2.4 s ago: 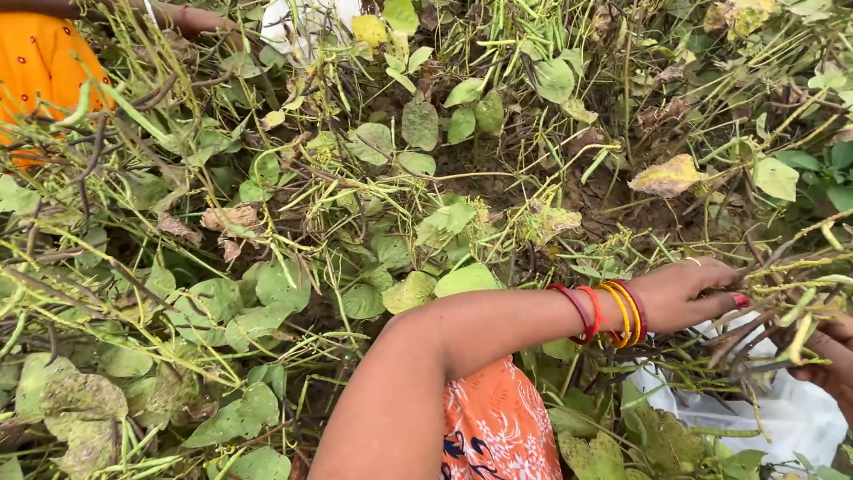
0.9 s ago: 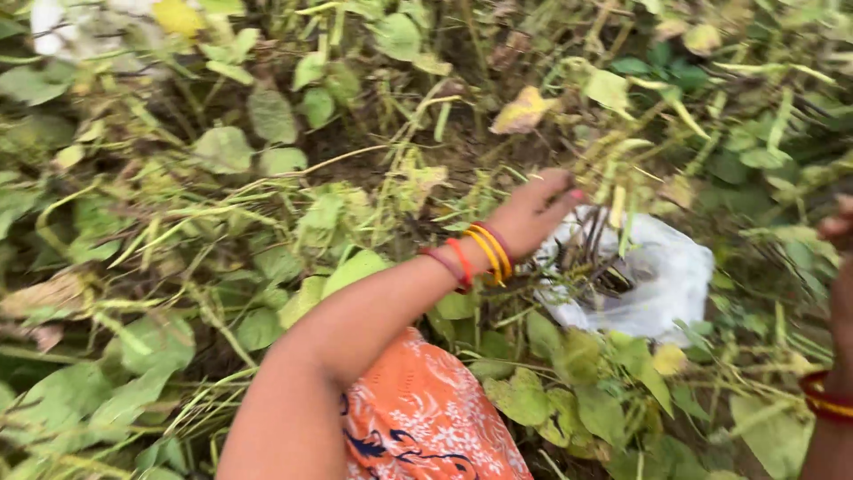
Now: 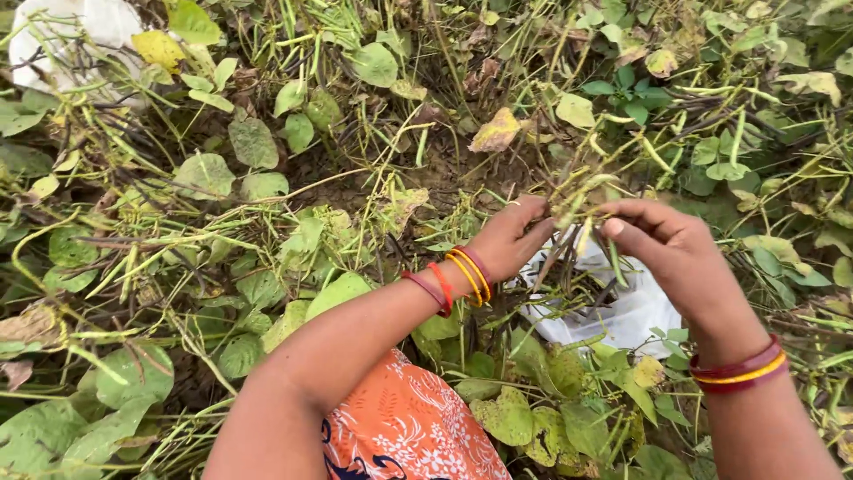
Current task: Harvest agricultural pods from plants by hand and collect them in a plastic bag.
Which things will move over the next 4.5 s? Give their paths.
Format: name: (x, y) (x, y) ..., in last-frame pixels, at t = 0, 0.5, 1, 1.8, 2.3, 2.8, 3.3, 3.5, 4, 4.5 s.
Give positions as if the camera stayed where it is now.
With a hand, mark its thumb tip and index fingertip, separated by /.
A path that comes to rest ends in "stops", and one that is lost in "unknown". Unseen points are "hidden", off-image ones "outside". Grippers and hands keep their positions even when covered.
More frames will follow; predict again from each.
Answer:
bunch of bean stems with pods: (573, 211) (600, 213) (572, 197) (594, 220) (597, 257) (591, 207) (584, 205) (583, 202) (594, 216) (599, 212)
left hand: (556, 223)/(549, 219) (565, 232)/(556, 221) (551, 212)/(542, 210) (560, 249)/(563, 215) (572, 263)/(580, 219) (557, 225)/(564, 196) (559, 223)/(568, 197) (558, 225)/(565, 197) (543, 238)/(560, 218) (548, 243)/(558, 224)
right hand: (617, 227)/(603, 215) (669, 222)/(671, 220) (749, 207)/(763, 217) (671, 197)/(659, 183) (574, 223)/(582, 208) (603, 170)/(604, 164) (606, 167)/(604, 164) (606, 168)/(600, 163) (771, 134)/(756, 148) (635, 196)/(626, 188)

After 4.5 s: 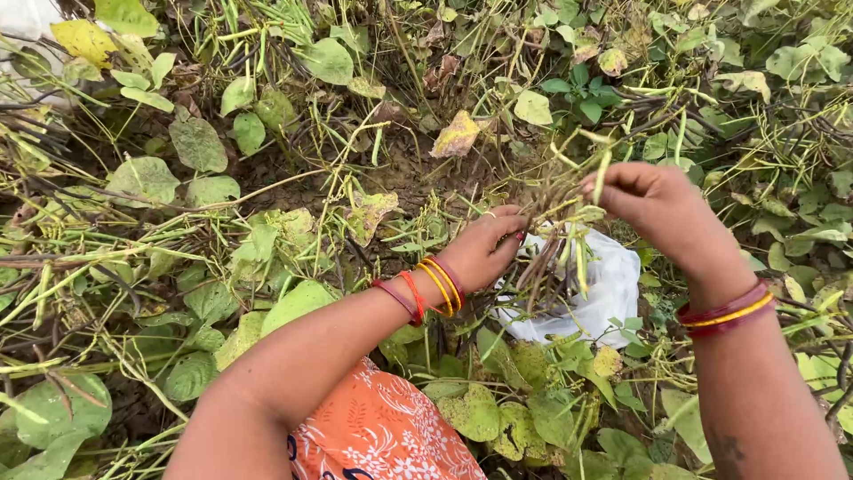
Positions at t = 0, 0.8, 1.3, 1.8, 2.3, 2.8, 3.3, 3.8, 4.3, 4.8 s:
bunch of bean stems with pods: (562, 209) (564, 230) (569, 256) (560, 255) (541, 199) (558, 196) (564, 213) (554, 202) (565, 249) (567, 254)
left hand: (515, 240)/(523, 221) (517, 247)/(530, 230) (522, 259)/(539, 246) (516, 244)/(530, 232) (503, 217)/(499, 215) (510, 222)/(524, 217) (520, 238)/(536, 230) (508, 228)/(517, 215) (524, 241)/(541, 234) (524, 238)/(541, 231)
right hand: (597, 193)/(587, 185) (579, 234)/(563, 237) (575, 268)/(554, 258) (581, 266)/(570, 255) (607, 226)/(615, 214) (660, 181)/(650, 167) (580, 188)/(595, 196) (615, 214)/(619, 210) (542, 216)/(562, 209) (539, 218)/(552, 214)

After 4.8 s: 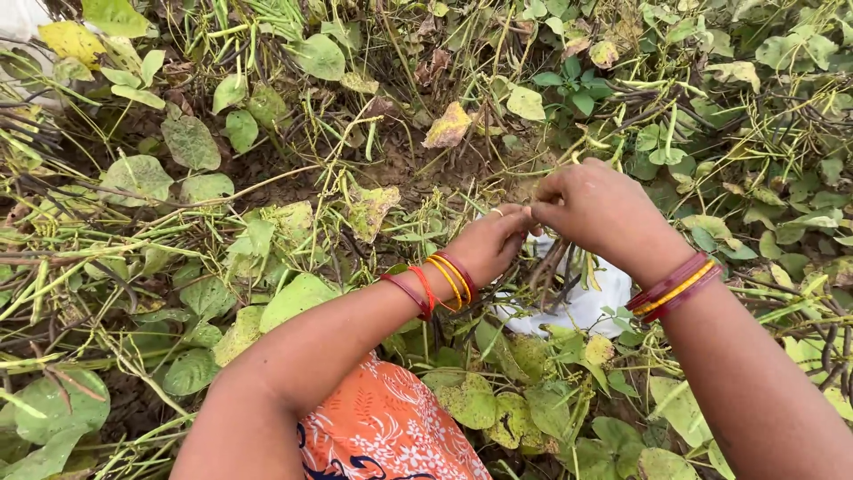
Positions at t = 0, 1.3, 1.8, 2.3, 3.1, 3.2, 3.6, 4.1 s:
bunch of bean stems with pods: (560, 248) (541, 187) (549, 192) (535, 170) (538, 171) (537, 168) (538, 181) (548, 206)
left hand: (518, 233)/(535, 227) (503, 207)/(510, 201) (505, 216)/(512, 210) (498, 198)/(506, 194) (503, 201)/(511, 198) (503, 198)/(511, 195) (502, 204)/(509, 204) (511, 220)/(518, 217)
right hand: (533, 213)/(545, 210) (535, 235)/(531, 216) (592, 253)/(590, 241) (597, 226)/(603, 216) (536, 260)/(525, 241) (586, 238)/(580, 226) (596, 206)/(592, 191) (557, 231)/(537, 230)

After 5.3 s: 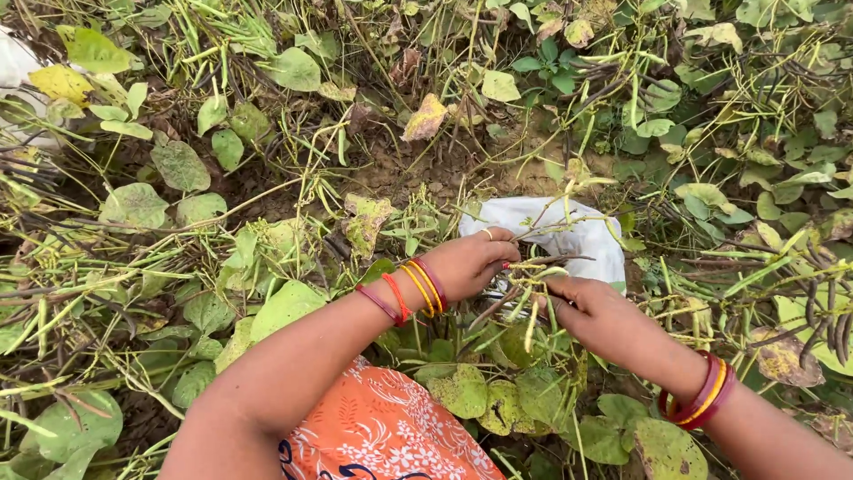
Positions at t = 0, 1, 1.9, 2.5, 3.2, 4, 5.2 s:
bunch of bean stems with pods: (533, 273) (527, 277) (454, 154) (501, 194) (512, 231) (518, 177) (494, 170)
left hand: (503, 267)/(515, 261) (489, 263)/(502, 256) (441, 197)/(454, 194) (468, 219)/(473, 212) (484, 238)/(497, 226) (474, 219)/(479, 215) (468, 200)/(475, 198)
right hand: (541, 303)/(536, 294) (575, 320)/(563, 313) (583, 179)/(579, 173) (534, 186)/(525, 151) (539, 229)/(520, 215) (707, 160)/(688, 168) (593, 175)/(602, 166)

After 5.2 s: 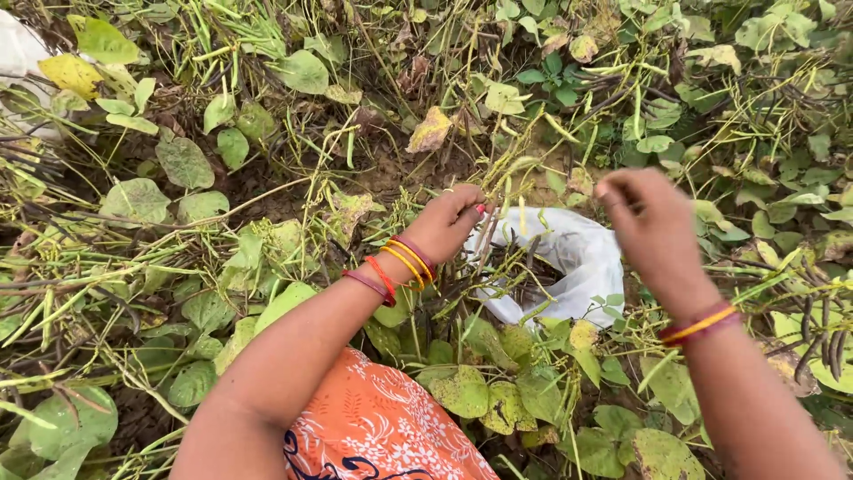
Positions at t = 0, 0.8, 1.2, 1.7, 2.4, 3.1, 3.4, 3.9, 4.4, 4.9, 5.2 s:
bunch of bean stems with pods: (507, 180) (520, 179) (530, 184) (528, 176) (522, 174) (530, 177) (534, 176) (533, 188) (514, 166) (514, 160) (510, 170)
left hand: (480, 209)/(487, 208) (488, 209)/(493, 208) (487, 215)/(494, 214) (487, 214)/(497, 211) (494, 217)/(506, 207) (500, 222)/(511, 214) (501, 227)/(510, 223) (490, 227)/(501, 224) (480, 211)/(490, 205) (481, 205)/(489, 201) (476, 209)/(480, 205)
right hand: (607, 187)/(616, 179) (523, 252)/(500, 217) (521, 228)/(528, 212) (611, 197)/(616, 197) (502, 246)/(479, 229) (534, 209)/(530, 194) (520, 216)/(513, 200) unknown

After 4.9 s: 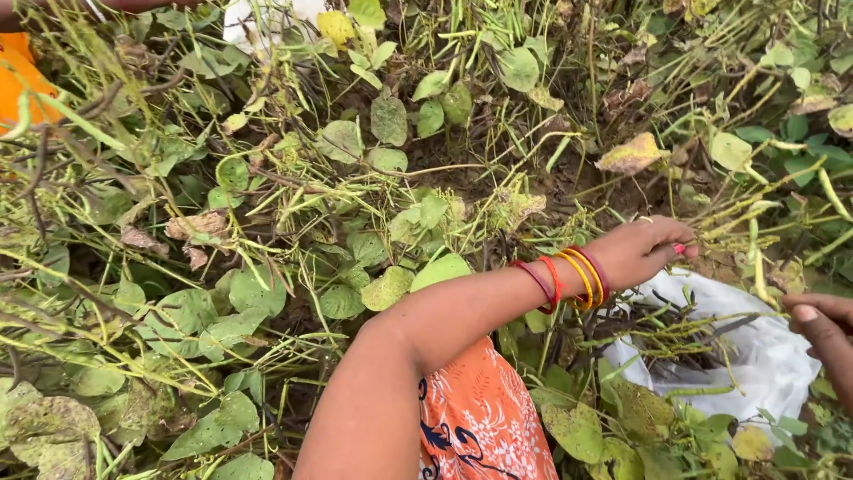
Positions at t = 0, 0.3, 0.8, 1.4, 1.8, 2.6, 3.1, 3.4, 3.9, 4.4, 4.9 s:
bunch of bean stems with pods: (740, 220) (730, 228) (722, 228) (652, 165) (634, 163) (674, 212) (674, 212) (674, 212) (674, 212) (674, 212) hidden
bean plant with thin green stalks: hidden hidden (669, 324) (669, 324) (669, 324) (669, 324) (669, 324) (669, 324) (669, 324) (750, 267) (765, 239)
left hand: (682, 252)/(691, 251) (676, 253)/(681, 251) (677, 255)/(681, 257) (633, 209)/(642, 210) (624, 208)/(631, 208) outside outside outside (687, 403)/(687, 401) (737, 308)/(730, 302) (752, 262)/(737, 256)
right hand: (806, 313)/(794, 306) (804, 327)/(794, 314) (765, 357)/(761, 304) outside (751, 320)/(746, 303) unknown

